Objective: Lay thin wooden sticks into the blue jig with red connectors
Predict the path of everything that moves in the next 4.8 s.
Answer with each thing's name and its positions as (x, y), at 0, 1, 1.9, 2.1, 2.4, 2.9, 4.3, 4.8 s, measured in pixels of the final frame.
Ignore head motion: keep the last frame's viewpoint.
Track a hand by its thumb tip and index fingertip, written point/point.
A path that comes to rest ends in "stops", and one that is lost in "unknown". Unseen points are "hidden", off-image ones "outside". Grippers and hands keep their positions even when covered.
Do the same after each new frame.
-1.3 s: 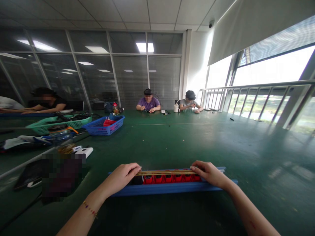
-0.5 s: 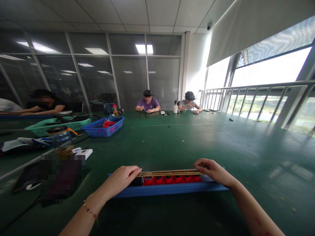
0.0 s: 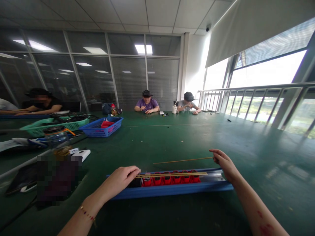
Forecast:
thin wooden stick: (183, 161) (160, 164) stops
thin wooden stick: (170, 174) (170, 174) (163, 166) (153, 146) (148, 160) hidden (157, 164) (157, 164)
thin wooden stick: (169, 176) (169, 176) (169, 176) (169, 176) (169, 176) (169, 176) (164, 174) (159, 158)
left hand: (140, 171)/(143, 175) (132, 171)/(130, 177) (125, 159)/(126, 158) (117, 154)/(118, 152) (120, 158)/(120, 160) unknown
right hand: (214, 153)/(210, 151) (189, 163)/(184, 164) stops

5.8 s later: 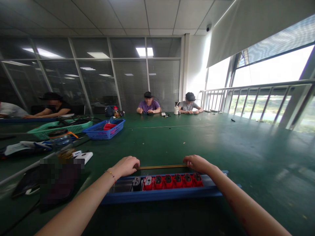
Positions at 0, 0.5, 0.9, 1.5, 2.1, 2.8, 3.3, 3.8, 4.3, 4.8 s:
thin wooden stick: (161, 167) (163, 167) (163, 157) (167, 169) (164, 174) (165, 176) (165, 174) (181, 163) (165, 168) (158, 168)
thin wooden stick: (161, 167) (163, 167) (163, 158) (166, 171) (165, 176) (166, 177) (170, 177) (170, 177) (170, 177) (167, 177)
thin wooden stick: (161, 167) (163, 167) (163, 159) (167, 172) (164, 178) stops
left hand: (136, 170)/(139, 169) (134, 170)/(139, 170) (137, 161)/(139, 163) (138, 171)/(138, 173) (140, 174)/(138, 178) (140, 174)/(140, 179) (140, 174)/(140, 179) (140, 174)/(141, 179) (139, 173)/(140, 180) (133, 174)/(129, 182)
right hand: (190, 164)/(184, 164) (191, 167)/(186, 166) (190, 160)/(186, 159) (195, 174)/(193, 172) (190, 171)/(192, 174) (194, 170)/(192, 175) (198, 166)/(196, 167) (216, 150)/(211, 149) (196, 165)/(193, 162) (192, 165)/(186, 166)

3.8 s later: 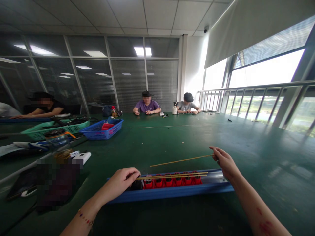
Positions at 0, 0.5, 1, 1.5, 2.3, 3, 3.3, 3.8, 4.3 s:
thin wooden stick: (181, 161) (166, 166) (159, 166) (162, 167) stops
thin wooden stick: (171, 175) (171, 175) (167, 175) (167, 174) (155, 164) (161, 167) (165, 167) stops
thin wooden stick: (170, 177) (170, 177) (170, 177) (170, 177) (170, 177) (170, 177) (170, 177) (163, 175) (179, 159)
left hand: (141, 173)/(141, 178) (140, 172)/(141, 179) (133, 173)/(130, 181) (132, 171)/(131, 176) (126, 159)/(124, 165) (134, 168)/(135, 168) (136, 167)/(137, 171) stops
right hand: (214, 149)/(209, 147) (195, 163)/(192, 161) (191, 164)/(185, 165) (192, 162)/(186, 162) (186, 163)/(184, 162) (188, 163)/(186, 164) (194, 160)/(194, 163) (200, 174)/(199, 173) (208, 152)/(207, 158)

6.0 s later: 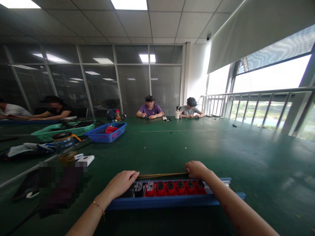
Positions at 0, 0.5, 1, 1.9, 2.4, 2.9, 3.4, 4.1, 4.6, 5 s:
thin wooden stick: (164, 175) (165, 174) (164, 166) (171, 180) (169, 180) (169, 181) (170, 181) (172, 181) (172, 180) (174, 176)
thin wooden stick: (164, 174) (164, 173) (163, 167) (169, 182) (168, 183) (169, 183) (170, 183) (170, 183) (174, 183) (174, 183)
thin wooden stick: (164, 174) (164, 172) (163, 168) (168, 184) (168, 184) (168, 185) (170, 185) (169, 185) (173, 185) (173, 185)
left hand: (139, 173)/(140, 177) (139, 173)/(140, 173) (138, 171)/(140, 169) (141, 177)/(140, 184) (142, 180)/(140, 184) (140, 180)/(141, 178) (141, 180)/(142, 181) stops
right hand: (193, 174)/(188, 173) (189, 171)/(188, 170) (189, 162)/(186, 161) (200, 179)/(197, 179) (200, 182)/(196, 181) (200, 181)/(195, 180) (201, 180)/(198, 182) (202, 181)/(205, 185) (202, 178)/(204, 182) (204, 167)/(207, 174)

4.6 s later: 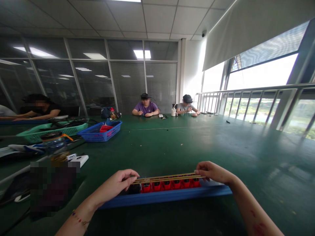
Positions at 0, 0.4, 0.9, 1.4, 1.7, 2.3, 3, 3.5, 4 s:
thin wooden stick: (167, 176) (169, 172) (181, 164) (168, 167) (163, 170) (162, 170) (165, 170) stops
thin wooden stick: (167, 178) (167, 178) (167, 178) (167, 178) (167, 178) (167, 178) (168, 178) (168, 171) (181, 163)
right hand: (197, 173)/(198, 176) (199, 162)/(201, 168) (212, 148)/(211, 152) (197, 159)/(197, 161) (191, 170)/(190, 169) (189, 165)/(188, 165) (199, 178)/(202, 181) (201, 157)/(200, 165) (210, 149)/(210, 156)

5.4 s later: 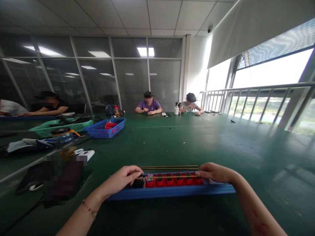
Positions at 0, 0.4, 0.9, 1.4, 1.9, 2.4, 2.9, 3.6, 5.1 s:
thin wooden stick: (169, 166) (169, 166) (169, 166) (169, 166) (165, 167) (166, 162) (169, 163) (167, 173) (170, 162)
thin wooden stick: (169, 168) (169, 168) (169, 168) (169, 168) (165, 168) (165, 163) (167, 165) (166, 175) (173, 175)
thin wooden stick: (170, 177) (172, 174) (168, 164) (166, 168) (165, 168) (165, 164) (165, 167) (166, 177) (172, 178)
left hand: (141, 172)/(143, 176) (141, 173)/(143, 175) (139, 166)/(140, 166) (139, 169)/(139, 169) (138, 168)/(142, 168) (140, 167)/(141, 167) (138, 161)/(141, 159) (140, 173)/(141, 173) (140, 173)/(141, 172)
right hand: (199, 174)/(204, 182) (202, 169)/(206, 177) (198, 160)/(201, 165) (194, 170)/(193, 170) (193, 168)/(186, 167) (191, 166)/(187, 166) (195, 165)/(192, 163) (194, 172)/(197, 172) (196, 155)/(199, 162)

